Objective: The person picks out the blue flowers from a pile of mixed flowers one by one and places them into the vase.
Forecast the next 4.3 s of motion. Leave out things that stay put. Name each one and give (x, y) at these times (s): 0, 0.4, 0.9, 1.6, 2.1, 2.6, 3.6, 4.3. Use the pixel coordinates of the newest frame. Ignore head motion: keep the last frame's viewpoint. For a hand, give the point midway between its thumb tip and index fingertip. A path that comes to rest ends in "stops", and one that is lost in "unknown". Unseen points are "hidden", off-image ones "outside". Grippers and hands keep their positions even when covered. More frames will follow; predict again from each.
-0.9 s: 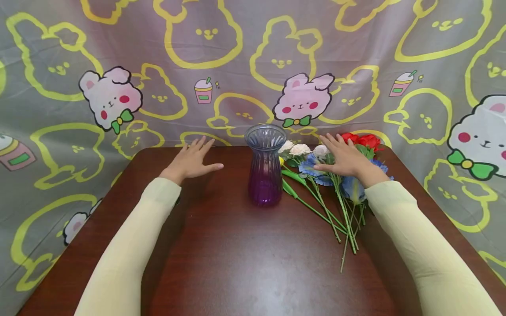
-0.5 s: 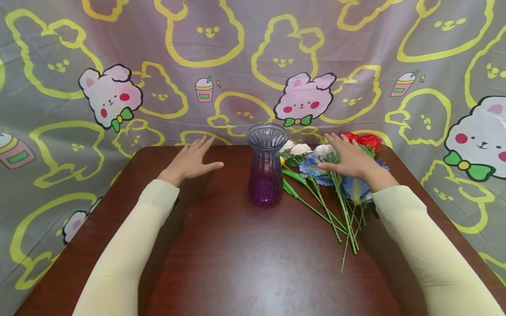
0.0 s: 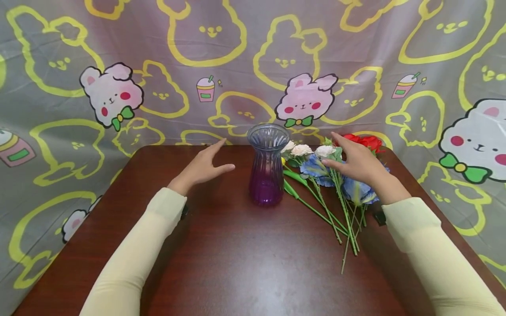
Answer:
white flower with green stem: (335, 179) (335, 179) (335, 179) (336, 179) (337, 179) (339, 175) (308, 174) (293, 187)
left hand: (229, 152) (248, 157) (261, 162) (265, 165) stops
right hand: (327, 147) (335, 159) (341, 191) (343, 205) (343, 204) (345, 200) (320, 194) (302, 209)

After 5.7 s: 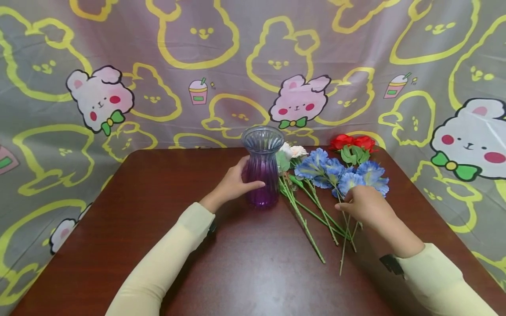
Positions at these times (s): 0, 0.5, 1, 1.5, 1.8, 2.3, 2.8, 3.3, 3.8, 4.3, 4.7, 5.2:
blue iris flower: (351, 189) (351, 189) (352, 196) (349, 192) (352, 187) (351, 179) (350, 172) (355, 163) (355, 159) (351, 155) (345, 153) (339, 148)
blue iris flower: (372, 183) (372, 183) (372, 183) (372, 183) (372, 183) (372, 183) (372, 183) (365, 173) (363, 170) (358, 164) (340, 166) (325, 164)
right hand: (341, 212) (351, 222) (348, 225) (349, 222) (352, 217) (351, 208) (349, 199) (349, 189) (350, 184) (345, 179) (340, 177) (335, 170)

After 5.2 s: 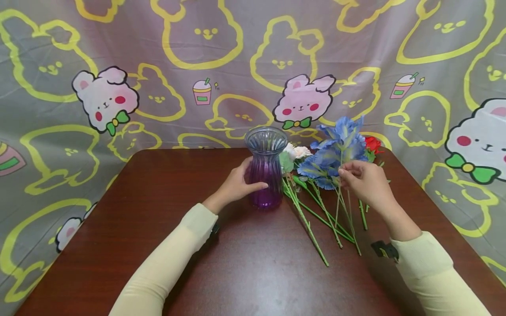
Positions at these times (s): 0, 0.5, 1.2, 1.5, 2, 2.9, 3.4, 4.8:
blue iris flower: (343, 149) (337, 147) (335, 158) (335, 152) (331, 151) (333, 168) (338, 148) (326, 126)
blue iris flower: (329, 165) (322, 165) (321, 167) (320, 166) (318, 165) (318, 163) (319, 161) (310, 150)
left hand: (263, 171) (263, 171) (263, 170) (263, 170) (263, 170) (263, 171) (263, 170) (255, 160)
right hand: (339, 172) (337, 171) (342, 188) (339, 178) (339, 177) (345, 197) (340, 175) (320, 157)

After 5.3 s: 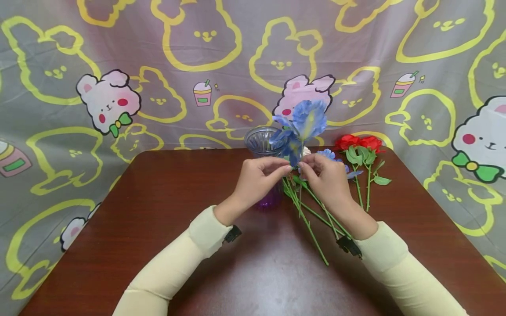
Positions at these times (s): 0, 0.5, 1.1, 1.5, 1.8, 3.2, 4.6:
blue iris flower: (305, 133) (289, 149) (293, 151) (292, 149) (290, 146) (228, 54) (239, 98)
blue iris flower: (293, 149) (318, 165) (313, 165) (314, 165) (312, 163) (308, 161) (308, 161)
left hand: (289, 166) (290, 164) (287, 164) (287, 162) (285, 160) (241, 79) (249, 107)
right hand: (301, 163) (286, 177) (299, 180) (307, 179) (311, 178) (273, 171) (272, 171)

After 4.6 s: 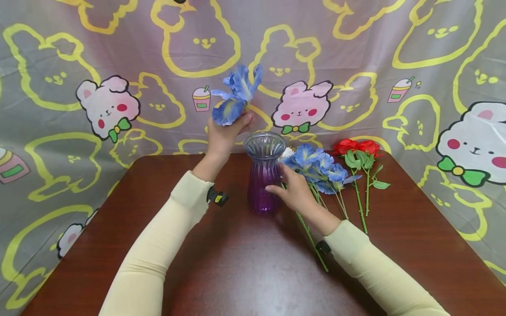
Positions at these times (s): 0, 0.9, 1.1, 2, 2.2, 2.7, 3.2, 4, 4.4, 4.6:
blue iris flower: (239, 104) (247, 123) (247, 124) (257, 126) (257, 126) (261, 131) (264, 139) (264, 145) stops
left hand: (248, 113) (251, 130) (250, 128) (253, 127) (253, 127) (251, 134) (250, 138) (247, 144) (249, 151) (254, 156)

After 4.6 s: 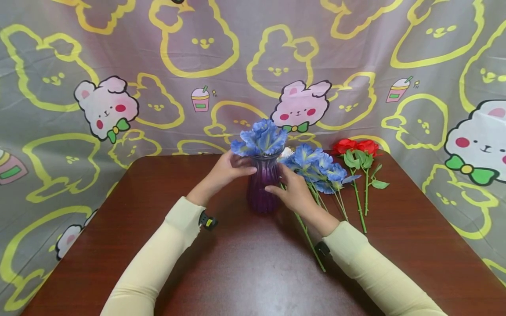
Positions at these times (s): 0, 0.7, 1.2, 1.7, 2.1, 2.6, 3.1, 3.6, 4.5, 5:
blue iris flower: (306, 165) (306, 165) (306, 165) (306, 165) (306, 165) (306, 165) (306, 167) (310, 164) (320, 123) (310, 115)
left hand: (253, 156) (262, 167) (260, 169) (260, 170) (260, 169) (259, 169) (259, 170) (259, 171) (259, 172) (254, 162)
right hand: (271, 175) (271, 175) (270, 175) (291, 176) (321, 181) (320, 197) (321, 202) (322, 200) (317, 172) (302, 165)

